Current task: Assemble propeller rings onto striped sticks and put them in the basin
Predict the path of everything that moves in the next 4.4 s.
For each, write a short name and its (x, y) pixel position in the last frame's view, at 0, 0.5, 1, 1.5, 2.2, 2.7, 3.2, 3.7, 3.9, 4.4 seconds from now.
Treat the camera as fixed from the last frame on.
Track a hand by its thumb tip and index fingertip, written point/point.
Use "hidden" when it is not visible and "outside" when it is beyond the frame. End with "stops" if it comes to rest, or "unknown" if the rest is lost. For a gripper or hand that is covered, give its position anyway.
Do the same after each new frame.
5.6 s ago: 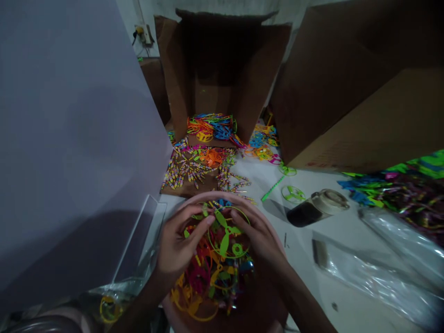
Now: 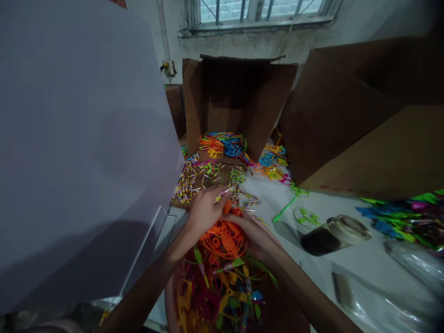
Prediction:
stack of orange and pink propeller rings: hidden (232, 233) (236, 245) (239, 256) (240, 263) (239, 271) (241, 276) (242, 272) (245, 262) (251, 243)
few striped sticks: (222, 195) (196, 199) (193, 219) (192, 225) (189, 230) (187, 232) (190, 241) (196, 233) (183, 220) (188, 240)
orange propeller ring: hidden hidden (242, 219) (242, 226) (241, 232) (238, 238) (239, 241) (241, 234) (223, 199) hidden
left hand: (227, 191)/(229, 189) (210, 197)/(206, 203) (216, 214)/(222, 211) (215, 220)/(221, 217) (214, 226)/(213, 240) (210, 229)/(205, 250) (215, 238)/(212, 248) (217, 227)/(216, 239) (203, 209)/(205, 219) (203, 233)/(202, 230)

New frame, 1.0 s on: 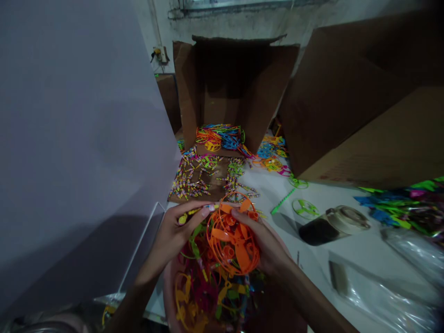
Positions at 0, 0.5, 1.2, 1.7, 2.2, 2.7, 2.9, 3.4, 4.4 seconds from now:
stack of orange and pink propeller rings: (233, 240) (235, 253) (237, 259) (236, 267) (238, 273) (239, 268) (242, 257) (249, 238) (237, 255)
few striped sticks: (187, 216) (187, 223) (184, 227) (182, 229) (186, 238) (192, 230) (178, 217) (185, 237) (201, 213)
orange propeller ring: (239, 215) (239, 222) (238, 228) (235, 234) (237, 237) (238, 229) (219, 194) hidden hidden
left hand: (212, 210)/(219, 207) (211, 216)/(217, 213) (210, 223)/(209, 237) (206, 226)/(201, 247) (211, 235)/(209, 245) (214, 223)/(212, 235) (198, 205)/(201, 215) (200, 230)/(199, 226) (215, 210)/(214, 212)
right hand: (230, 212)/(224, 208) (231, 221)/(226, 214) (230, 227)/(226, 221) (226, 232)/(223, 230) (227, 234)/(224, 232) (231, 226)/(227, 228) (235, 231)/(229, 222) (250, 213)/(247, 210) (232, 224)/(225, 224)

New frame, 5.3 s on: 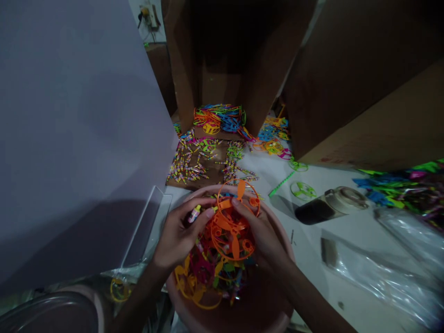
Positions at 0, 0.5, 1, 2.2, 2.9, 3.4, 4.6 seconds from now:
stack of orange and pink propeller rings: (233, 232) (231, 236) (231, 238) (246, 223) (236, 217) (238, 227) (239, 254)
few striped sticks: (194, 215) (187, 216) (188, 218) (167, 200) (196, 217) (201, 201) hidden
orange propeller ring: (239, 203) (235, 205) (238, 209) (201, 179) (212, 279) (212, 279) hidden
left hand: (213, 210)/(218, 204) (211, 207)/(210, 211) (212, 208)/(207, 216) (186, 192)/(183, 203) (211, 204)/(210, 208) (210, 205)/(207, 202) (217, 229)/(214, 227)
right hand: (232, 199)/(227, 202) (229, 202)/(226, 205) (229, 207)/(226, 206) (243, 202)/(244, 187) (244, 192)/(236, 194) (229, 210)/(227, 206) (222, 235)/(222, 230)

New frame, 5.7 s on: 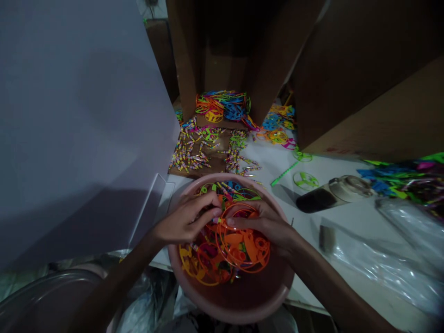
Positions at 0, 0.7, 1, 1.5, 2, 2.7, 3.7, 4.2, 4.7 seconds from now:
stack of orange and pink propeller rings: (244, 240) (250, 224) (284, 202) (284, 209) (284, 215) (265, 197) (254, 198) (243, 193) (244, 210)
few striped sticks: (216, 219) (207, 206) hidden hidden hidden hidden hidden hidden hidden
orange propeller ring: (241, 227) (238, 212) (231, 222) (231, 222) (231, 222) (231, 222) (231, 222) hidden hidden
handful of striped sticks: hidden hidden hidden hidden hidden (202, 151) (208, 191) (222, 210) (210, 192)
left hand: (220, 209)/(216, 217) (210, 195)/(206, 203) (203, 181)/(204, 185) (204, 174)/(209, 160) (211, 159)/(211, 155) (210, 137)/(212, 143) (222, 197)/(223, 194) (234, 214)/(235, 197) (220, 197)/(222, 181)
right hand: (227, 222)/(224, 217) (256, 181)/(239, 194) (286, 182)/(284, 180) (286, 190)/(282, 187) (288, 195)/(280, 192) (269, 182)/(260, 177) (254, 179)/(246, 181) (255, 178)/(246, 176) (247, 200)/(240, 188)

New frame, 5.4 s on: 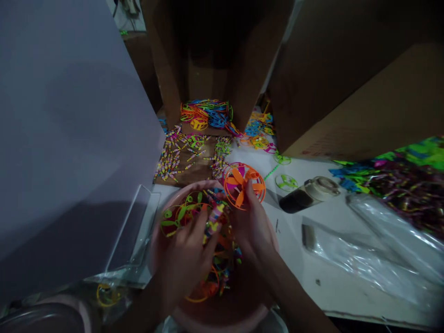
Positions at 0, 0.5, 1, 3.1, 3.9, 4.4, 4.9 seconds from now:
stack of orange and pink propeller rings: (244, 186) (240, 193) (244, 195) (257, 180) (229, 190) (231, 194) (231, 197)
handful of striped sticks: (214, 220) (220, 224) (219, 213) (194, 221) (184, 205) (180, 207) (176, 204)
left hand: (214, 227)/(214, 208) (211, 234)/(213, 217) (195, 221)/(205, 204) (180, 223)/(194, 199) (197, 189)/(199, 191) (190, 187)/(190, 192) (192, 190)/(188, 194)
right hand: (246, 178)/(224, 179) (243, 188)/(222, 181) (242, 190)/(224, 187) (261, 174)/(256, 176) (230, 186)/(222, 184) (225, 194)/(222, 187) (223, 198)/(220, 186)

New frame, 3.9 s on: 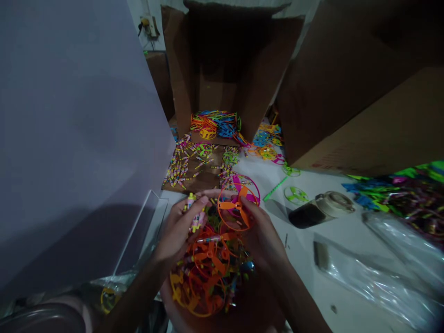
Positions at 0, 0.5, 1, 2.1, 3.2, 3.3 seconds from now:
stack of orange and pink propeller rings: (239, 201) (240, 205) (240, 208) (236, 218) (231, 228) (232, 231)
handful of striped sticks: (194, 213) (190, 215) (187, 212) (187, 215) (184, 207) (186, 207)
left hand: (207, 198)/(208, 200) (200, 196)/(200, 201) (203, 199)/(198, 202) (203, 207)/(199, 209) (197, 194)/(196, 207) (199, 194)/(199, 207)
right hand: (240, 197)/(231, 195) (234, 205)/(231, 197) (232, 208)/(229, 196) (226, 216)/(226, 210) (229, 219)/(228, 216) (227, 220)/(227, 220)

